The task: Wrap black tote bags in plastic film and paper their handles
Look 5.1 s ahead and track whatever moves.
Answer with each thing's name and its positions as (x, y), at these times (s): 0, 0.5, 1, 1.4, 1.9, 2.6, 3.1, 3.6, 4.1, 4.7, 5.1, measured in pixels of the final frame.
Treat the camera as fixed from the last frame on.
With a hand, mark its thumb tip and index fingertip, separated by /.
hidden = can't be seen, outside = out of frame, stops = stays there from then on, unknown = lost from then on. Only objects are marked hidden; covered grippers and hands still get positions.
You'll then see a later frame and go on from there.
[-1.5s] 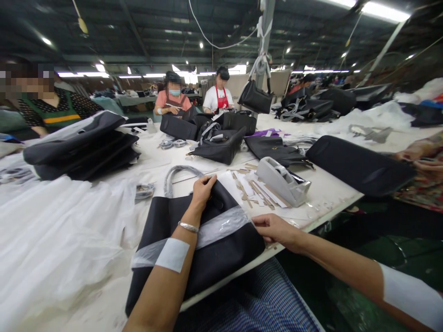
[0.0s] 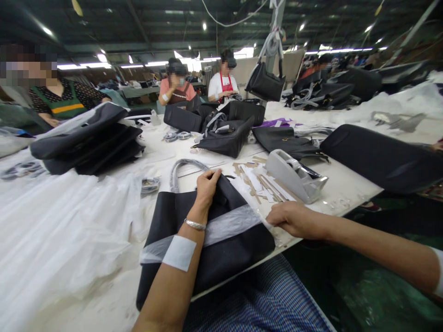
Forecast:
black tote bag with film band: (209, 236) (205, 238) (205, 240) (207, 242) (221, 239) (225, 239) (220, 234) (217, 234) (212, 238) (220, 242) (221, 237)
white foam strip: (260, 213) (244, 194) (261, 214) (258, 210) (262, 208) (261, 215) (248, 221) (246, 227) (244, 223) (259, 230) (253, 226)
left hand: (221, 170)/(219, 179) (226, 172)/(224, 168) (240, 187)/(241, 187) (243, 183)/(241, 190) (258, 188)/(259, 185) (241, 183)/(240, 186) (233, 192)/(235, 195) (231, 191)/(231, 195) (223, 186)/(222, 187) (258, 213)/(260, 208) (254, 213)/(257, 207)
right hand: (274, 226)/(276, 236) (246, 197)/(244, 196) (278, 230)/(274, 226) (270, 225)/(261, 219) (275, 228)/(266, 207) (279, 235)/(277, 223) (259, 258)/(256, 242) (258, 256)/(253, 258) (259, 253)/(254, 254) (266, 240)/(261, 238) (260, 231)/(247, 227)

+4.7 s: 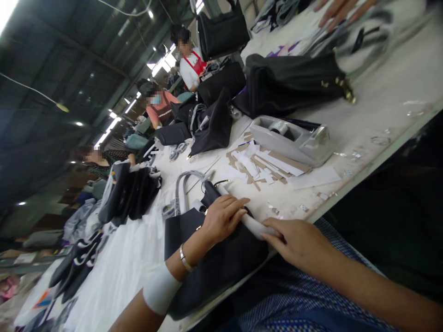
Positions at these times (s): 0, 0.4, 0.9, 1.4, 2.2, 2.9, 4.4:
black tote bag with film band: (211, 256) (206, 255) (203, 250) (202, 249) (207, 252) (218, 233) (217, 240)
white foam strip: (255, 226) (243, 227) (248, 227) (250, 228) hidden hidden hidden
left hand: (245, 212)/(251, 202) (234, 217)/(241, 207) (245, 218)/(248, 215) (247, 213)/(247, 215) (227, 221)/(228, 206) (192, 246)/(188, 232) (177, 241)/(179, 241)
right hand: (266, 234)/(264, 231) (253, 229)/(242, 227) (252, 223)/(255, 232) (259, 252)/(256, 228) (255, 234)/(249, 206) (202, 167)/(205, 164) (169, 224)/(172, 221)

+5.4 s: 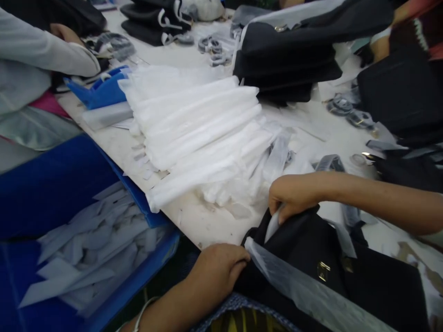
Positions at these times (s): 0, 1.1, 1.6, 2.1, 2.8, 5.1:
black tote bag with film band: (332, 281) (334, 266) (326, 273) (338, 275) (362, 305) hidden
white foam strip: (272, 226) (257, 248) (271, 256) (276, 257) (283, 213) hidden
left hand: (245, 265)/(253, 267) (227, 273)/(224, 272) (234, 253)/(249, 259) (256, 254)/(257, 245) (271, 250)/(275, 223) unknown
right hand: (284, 222)/(276, 218) (289, 228)/(277, 224) (302, 256)/(295, 255) unknown

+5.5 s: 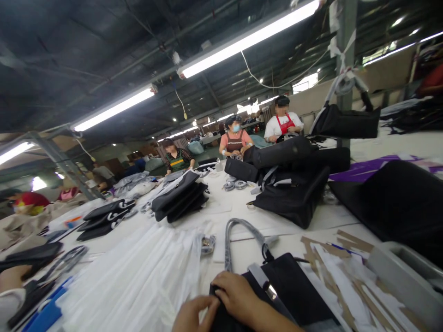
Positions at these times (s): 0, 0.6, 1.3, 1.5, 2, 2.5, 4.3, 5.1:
black tote bag with film band: (273, 300) (270, 305) (274, 306) (275, 304) (275, 302) (272, 291) hidden outside
coiled plastic-wrapped strap: (207, 245) (207, 245) (207, 245) (207, 245) (207, 245) (207, 245) (218, 210) (239, 240)
left hand: (214, 291)/(220, 290) (235, 218)/(234, 221) (250, 222)/(251, 227) (248, 222)/(249, 225) (241, 216)/(242, 215) (236, 210)/(239, 207) unknown
right hand: (218, 292)/(211, 289) (219, 291)/(211, 286) (220, 291)/(214, 289) (219, 292)/(214, 289) (218, 291)/(212, 286) (220, 292)/(211, 285) (221, 211)/(224, 208) (243, 243)/(247, 243)

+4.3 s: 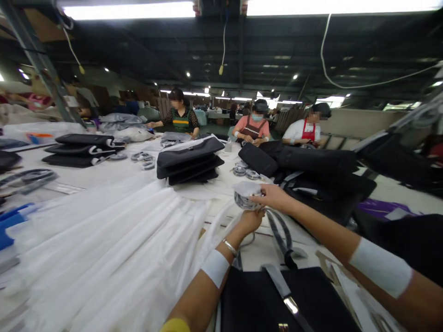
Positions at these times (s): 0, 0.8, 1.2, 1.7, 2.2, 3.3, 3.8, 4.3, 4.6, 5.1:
coiled plastic-wrapped strap: (247, 196) (283, 240) (290, 246) (302, 251) (299, 257) (298, 260) (294, 258) (288, 248) (299, 256) (306, 259)
brown and white paper strip: hidden hidden hidden hidden hidden hidden (326, 269) (320, 275) (311, 268) (315, 274)
right hand: (251, 198)/(253, 196) (293, 250)/(298, 252) (307, 252)/(300, 247) (329, 268)/(314, 258) (333, 272)/(309, 256) unknown

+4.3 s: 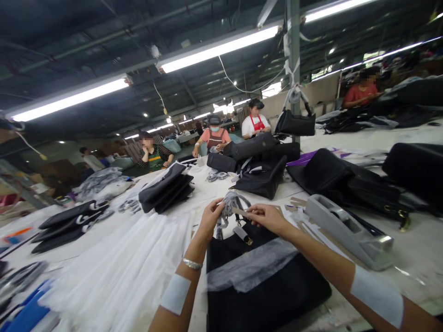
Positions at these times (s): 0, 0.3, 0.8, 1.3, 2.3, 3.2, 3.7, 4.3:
brown and white paper strip: (242, 212) (234, 211) (234, 212) (232, 211) (231, 218) stops
left hand: (226, 202)/(226, 199) (232, 208)/(231, 204) (235, 213)/(235, 209) (236, 217)/(234, 211) (230, 219)/(231, 219) (233, 224)/(232, 217) unknown
right hand: (247, 215)/(248, 213) (235, 211)/(236, 210) (237, 210)/(235, 212) (235, 213)/(234, 214) (234, 219)/(234, 222) (236, 219)/(233, 215) (334, 217)/(332, 214) (378, 224)/(376, 230)

